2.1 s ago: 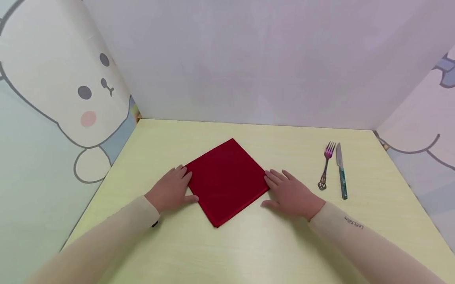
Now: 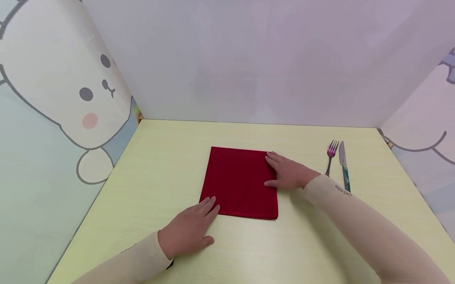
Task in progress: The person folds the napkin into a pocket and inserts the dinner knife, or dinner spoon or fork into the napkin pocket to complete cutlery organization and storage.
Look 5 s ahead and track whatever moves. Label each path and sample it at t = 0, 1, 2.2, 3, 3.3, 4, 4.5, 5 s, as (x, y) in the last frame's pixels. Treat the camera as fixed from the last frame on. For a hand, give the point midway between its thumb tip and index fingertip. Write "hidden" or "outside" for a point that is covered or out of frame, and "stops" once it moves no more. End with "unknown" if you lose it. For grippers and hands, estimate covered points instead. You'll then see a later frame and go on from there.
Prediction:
left hand: (215, 227) (215, 227) (216, 224) (216, 199) (219, 201) (268, 217) (272, 215) (274, 220)
right hand: (266, 171) (266, 172) (274, 203) (274, 204) (278, 210) (282, 227) (281, 230) (283, 234)

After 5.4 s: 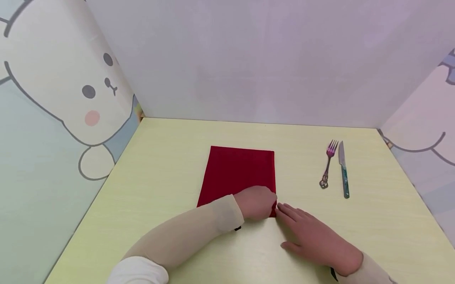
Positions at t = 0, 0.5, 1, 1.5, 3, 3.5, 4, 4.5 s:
left hand: (270, 216) (267, 213) (266, 208) (264, 198) (226, 152) (219, 146) (215, 146) (211, 146)
right hand: (280, 231) (277, 237) (272, 243) (269, 238) stops

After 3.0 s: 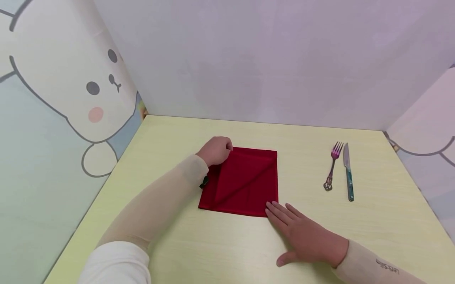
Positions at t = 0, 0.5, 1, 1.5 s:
left hand: (230, 151) (222, 145) (218, 146) (214, 145)

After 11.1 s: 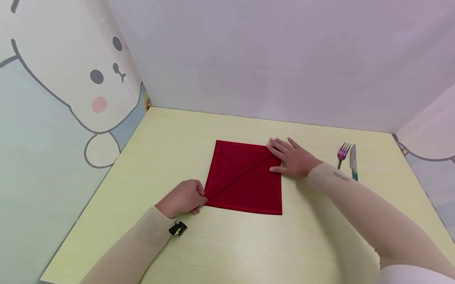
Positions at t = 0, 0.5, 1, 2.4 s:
left hand: (201, 202) (203, 200) (217, 148) (215, 145)

